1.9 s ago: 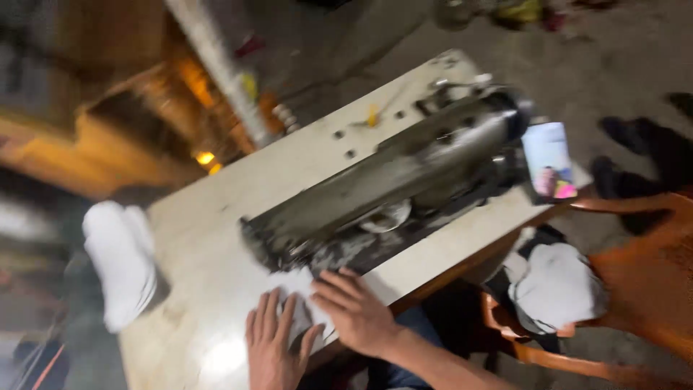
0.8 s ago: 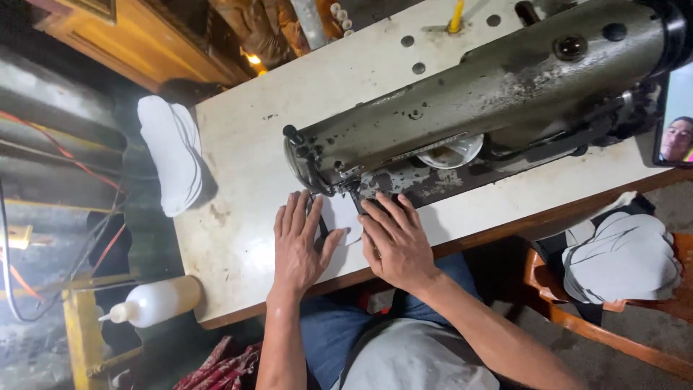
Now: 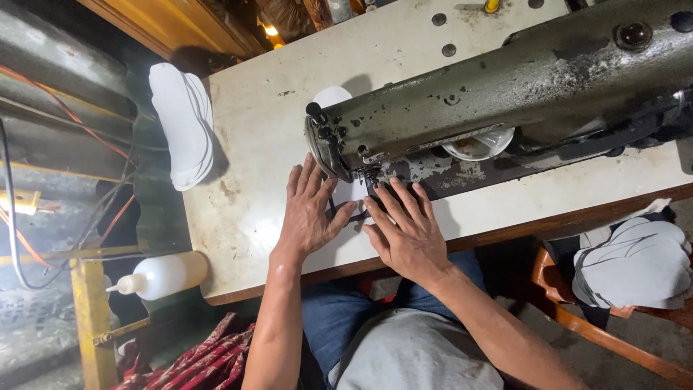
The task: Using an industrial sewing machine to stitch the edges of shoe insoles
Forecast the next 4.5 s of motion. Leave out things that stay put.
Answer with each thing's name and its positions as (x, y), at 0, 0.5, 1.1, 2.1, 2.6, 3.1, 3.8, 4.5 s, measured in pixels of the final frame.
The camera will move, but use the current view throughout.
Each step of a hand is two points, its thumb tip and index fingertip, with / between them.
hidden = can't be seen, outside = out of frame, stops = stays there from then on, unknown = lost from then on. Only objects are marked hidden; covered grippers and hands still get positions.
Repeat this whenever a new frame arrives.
white fabric insole: (349, 186) (346, 187) (346, 182) (305, 194) (338, 214) (355, 220) (356, 222) (355, 211)
left hand: (356, 205)/(342, 165) (354, 195)/(341, 156) (353, 194)/(344, 162) (354, 212)/(337, 186) (363, 236)/(357, 213) (377, 278)/(369, 251) (369, 280)/(366, 257) (369, 266)/(363, 241)
right hand: (363, 226)/(364, 201) (361, 225)/(362, 199) (359, 219)/(363, 193) (361, 218)/(362, 192) (366, 216)/(362, 194) (378, 215)/(368, 193) stops

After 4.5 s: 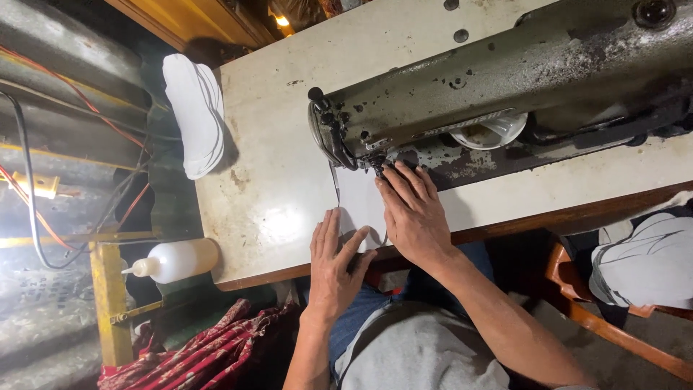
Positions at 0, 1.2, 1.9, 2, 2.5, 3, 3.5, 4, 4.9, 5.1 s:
white fabric insole: (360, 197) (354, 185) (353, 179) (351, 178) (351, 178) (349, 175) (356, 175) (361, 177) (315, 186) (319, 198)
left hand: (373, 252)/(367, 227) (360, 225)/(346, 194) (357, 213)/(342, 180) (357, 211)/(342, 178) (357, 204)/(344, 174) (360, 196)/(343, 170) (362, 193)/(344, 168) (360, 190)/(346, 171) (364, 201)/(347, 177) (360, 203)/(349, 184)
right hand: (387, 201)/(377, 180) (372, 201)/(375, 181) (365, 202)/(374, 177) (365, 202)/(373, 179) (364, 202)/(370, 179) (364, 203)/(368, 180) (375, 206)/(381, 177) (377, 207)/(384, 178) (367, 204)/(377, 175) (368, 204)/(376, 175)

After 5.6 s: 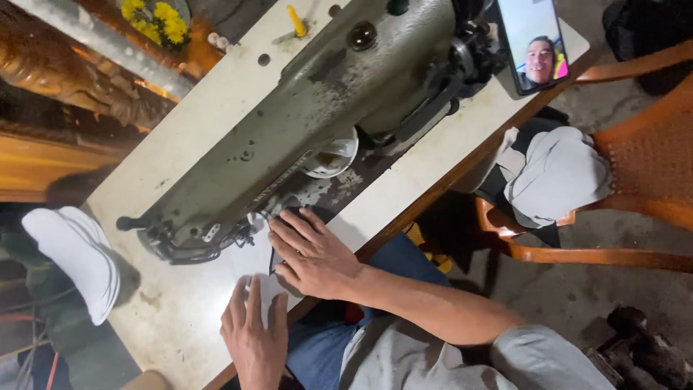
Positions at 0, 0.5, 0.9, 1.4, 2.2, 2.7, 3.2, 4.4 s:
white fabric insole: (253, 276) (270, 269) (264, 275) (258, 268) (254, 259) (252, 255) (252, 252) (247, 248)
left hand: (283, 297)/(258, 277) (323, 316)/(302, 292) (311, 315)/(302, 299) (309, 303)/(272, 280) (304, 292)/(268, 265) (296, 286)/(261, 259) (286, 283)/(249, 253) (273, 268)/(236, 240)
right hand: (274, 268)/(269, 234) (271, 269)/(267, 232) (274, 266)/(264, 239) (276, 261)/(264, 241) (277, 261)/(266, 242) (278, 262)/(266, 242) (275, 264)/(264, 242) (269, 268)/(257, 246)

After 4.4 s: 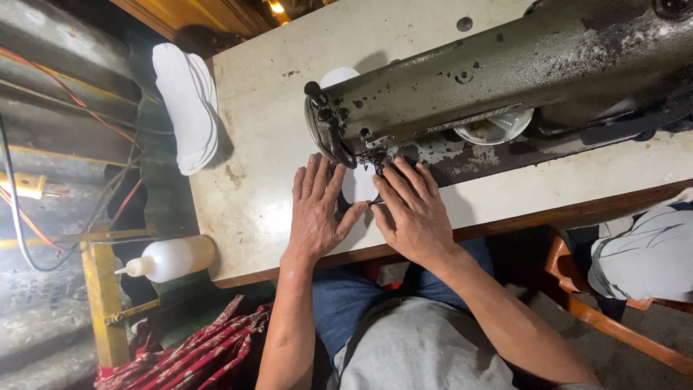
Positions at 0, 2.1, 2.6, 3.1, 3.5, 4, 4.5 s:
white fabric insole: (356, 177) (376, 162) (378, 156) (359, 190) (349, 203) (362, 211) (360, 202)
right hand: (372, 205)/(373, 179) (372, 228)/(386, 182) (365, 221)/(383, 179) (408, 209)/(405, 201) (380, 204)/(374, 182) (381, 205)/(373, 185) (380, 206)/(370, 190)

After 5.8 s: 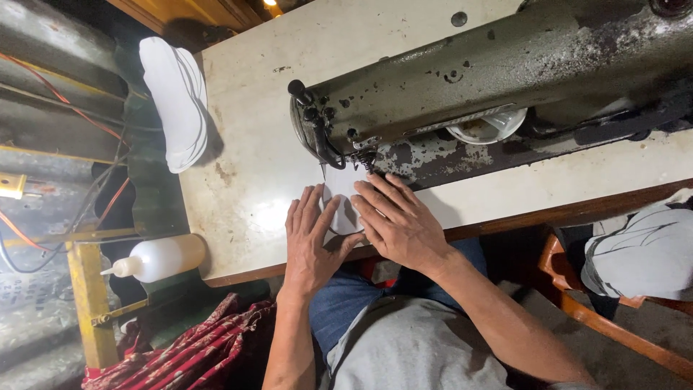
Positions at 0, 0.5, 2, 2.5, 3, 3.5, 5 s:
white fabric insole: (343, 184) (344, 180) (341, 170) (339, 164) (313, 112) (264, 83) (158, 109)
white fabric insole: (645, 262) (645, 262) (645, 262) (645, 262) (645, 262) (645, 262) (505, 253)
left hand: (365, 236)/(339, 196) (359, 222)/(337, 188) (349, 193)/(333, 165) (340, 182)/(334, 158) (341, 169)/(330, 140) (340, 154)/(321, 170) (126, 162)/(91, 143)
right hand: (358, 217)/(349, 200) (357, 216)/(353, 201) (356, 207)/(353, 183) (356, 207)/(355, 181) (358, 208)/(358, 184) (439, 285)/(428, 268) (514, 257)/(512, 249)

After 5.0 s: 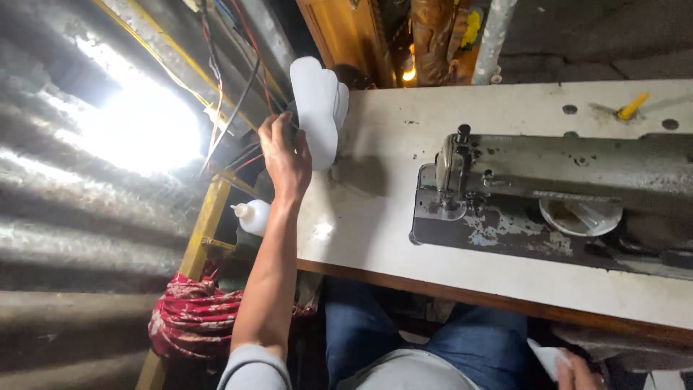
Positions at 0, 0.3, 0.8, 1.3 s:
white fabric insole: (549, 359) (514, 346) (430, 272) (446, 253)
left hand: (298, 135)/(289, 114) (418, 279)/(414, 231) (422, 260)/(439, 245) (416, 239)/(450, 222)
right hand: (561, 363)/(560, 354) (536, 367)/(521, 351) (439, 312)/(440, 282) (462, 251)/(449, 239)

